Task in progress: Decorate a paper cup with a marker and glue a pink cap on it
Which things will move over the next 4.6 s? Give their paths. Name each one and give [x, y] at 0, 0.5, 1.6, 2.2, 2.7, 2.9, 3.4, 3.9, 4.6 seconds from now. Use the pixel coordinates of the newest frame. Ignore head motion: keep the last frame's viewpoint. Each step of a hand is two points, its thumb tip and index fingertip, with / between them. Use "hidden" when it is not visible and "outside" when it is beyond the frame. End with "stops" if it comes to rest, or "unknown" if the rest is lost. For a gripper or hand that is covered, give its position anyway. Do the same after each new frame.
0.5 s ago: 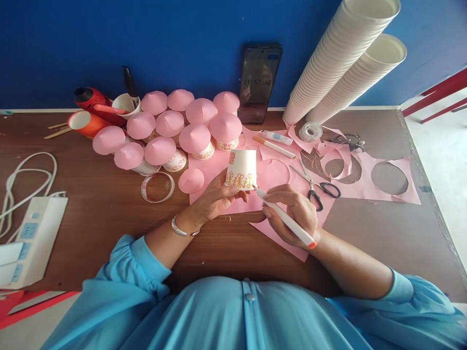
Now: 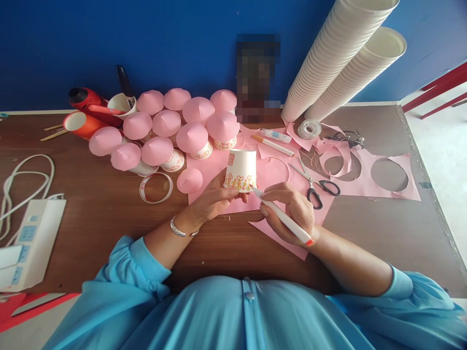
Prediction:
white paper cup with orange drawings: [241, 170] [241, 171] [241, 171] [241, 171] [240, 171] [240, 171] [241, 173] [248, 178] [239, 169]
white marker with red end: [284, 217] [283, 216] [284, 217] [284, 216] [283, 218] [284, 219] [286, 186] [282, 184] [296, 207]
left hand: [242, 190]/[246, 178] [243, 192]/[246, 178] [241, 191]/[247, 179] [241, 191]/[247, 178] [241, 191]/[246, 179] [240, 191]/[245, 179] [236, 192]/[251, 178] [247, 203]/[253, 171] [236, 187]/[245, 175]
right hand: [264, 205]/[261, 200] [264, 203]/[260, 199] [264, 204]/[262, 201] [265, 202]/[262, 199] [264, 204]/[262, 202] [265, 205]/[262, 201] [252, 203]/[271, 171] [251, 202]/[265, 172] [280, 211]/[273, 178]

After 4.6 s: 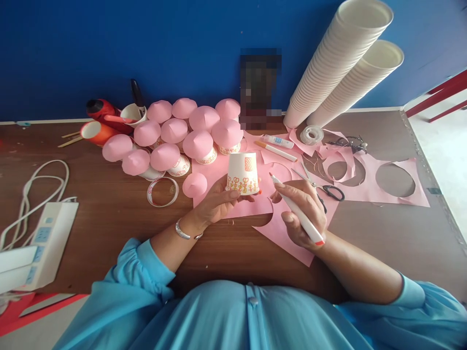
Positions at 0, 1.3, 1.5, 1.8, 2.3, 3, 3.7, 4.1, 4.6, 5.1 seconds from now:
white paper cup with orange drawings: [243, 174] [237, 172] [236, 173] [235, 172] [236, 172] [234, 171] [231, 169] [234, 170] [236, 172] [232, 170]
white marker with red end: [298, 212] [292, 198] [296, 188] [285, 187] [284, 184] [287, 185] [280, 190] [283, 199] [283, 205] [270, 181]
left hand: [241, 192]/[249, 179] [245, 194]/[247, 176] [244, 192]/[247, 176] [244, 191]/[247, 176] [248, 193]/[245, 169] [246, 190]/[244, 173] [244, 188]/[239, 171] [248, 190]/[242, 172] [251, 192]/[242, 168] [247, 190]/[237, 168]
right hand: [284, 216]/[276, 184] [274, 195]/[272, 188] [279, 188]/[274, 179] [271, 190]/[269, 179] [272, 187]/[268, 172] [275, 186]/[266, 171] [269, 198]/[261, 173] [269, 200]/[266, 187] [268, 203]/[261, 192] [256, 189]/[254, 174]

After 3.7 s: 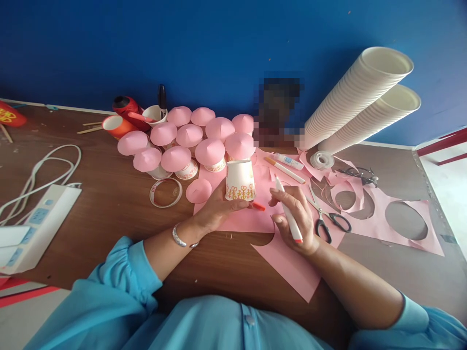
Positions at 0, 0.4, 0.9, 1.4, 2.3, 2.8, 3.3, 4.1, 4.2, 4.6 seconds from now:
white marker with red end: [288, 211] [291, 221] [290, 227] [277, 200] [269, 198] [299, 219] [285, 237] [299, 235] [302, 229] [290, 229]
left hand: [251, 202]/[248, 184] [255, 205]/[250, 186] [257, 208]/[250, 182] [253, 205]/[246, 181] [251, 201]/[241, 174] [254, 204]/[245, 177] [256, 207]/[250, 185] stops
right hand: [275, 217]/[271, 190] [276, 220]/[274, 205] [274, 222]/[269, 210] [262, 206]/[262, 190] [273, 201]/[261, 194] [283, 218]/[276, 194] [270, 232]/[266, 218] [275, 222]/[274, 217] [275, 217]/[277, 217] [267, 213]/[265, 212]

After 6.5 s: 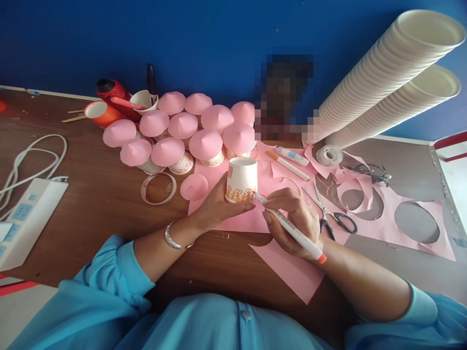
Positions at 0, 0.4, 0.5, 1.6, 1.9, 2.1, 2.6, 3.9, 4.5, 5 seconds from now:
white marker with red end: [291, 228] [290, 229] [289, 220] [277, 201] [276, 203] [278, 201] [277, 198] [267, 187] [268, 180] [284, 178]
left hand: [259, 204]/[249, 177] [258, 205]/[247, 180] [257, 206]/[246, 178] [259, 204]/[249, 183] [256, 204]/[253, 184] [253, 202]/[254, 184] [257, 203]/[241, 170] [252, 198]/[239, 172] [244, 194]/[233, 161] [229, 187]/[221, 164]
right hand: [267, 211]/[263, 209] [268, 213]/[261, 207] [271, 210]/[261, 205] [255, 202]/[260, 188] [255, 201]/[259, 193] [255, 199]/[260, 191] [256, 199]/[259, 188] [268, 187]/[259, 183] [270, 182]/[260, 173] [281, 178]/[271, 164]

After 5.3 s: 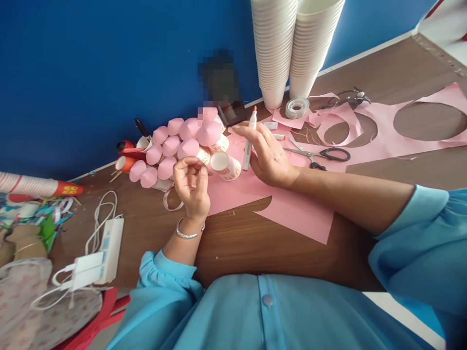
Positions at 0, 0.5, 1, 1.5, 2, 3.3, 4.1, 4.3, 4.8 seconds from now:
white marker with red end: [250, 139] [250, 146] [252, 144] [263, 159] [264, 168] [262, 198] [261, 201] [250, 186] [249, 191]
small red marker cap: [255, 170] [255, 170] [255, 170] [255, 170] [255, 170] [232, 191] [236, 200] [229, 192] [226, 195]
left hand: [205, 169]/[196, 162] [193, 171]/[185, 166] [228, 201]/[230, 199] [217, 188]/[207, 175] [239, 207]/[242, 208] [225, 194]/[231, 189] [234, 203]/[236, 197] [227, 195]/[230, 191] [226, 197]/[227, 193]
right hand: [251, 149]/[230, 133] [239, 160]/[233, 139] [238, 151]/[238, 141] [254, 169]/[251, 157] [266, 169]/[254, 165] [245, 197]/[245, 192] [237, 209]/[239, 197] [243, 195]/[247, 183] [244, 194]/[245, 193]

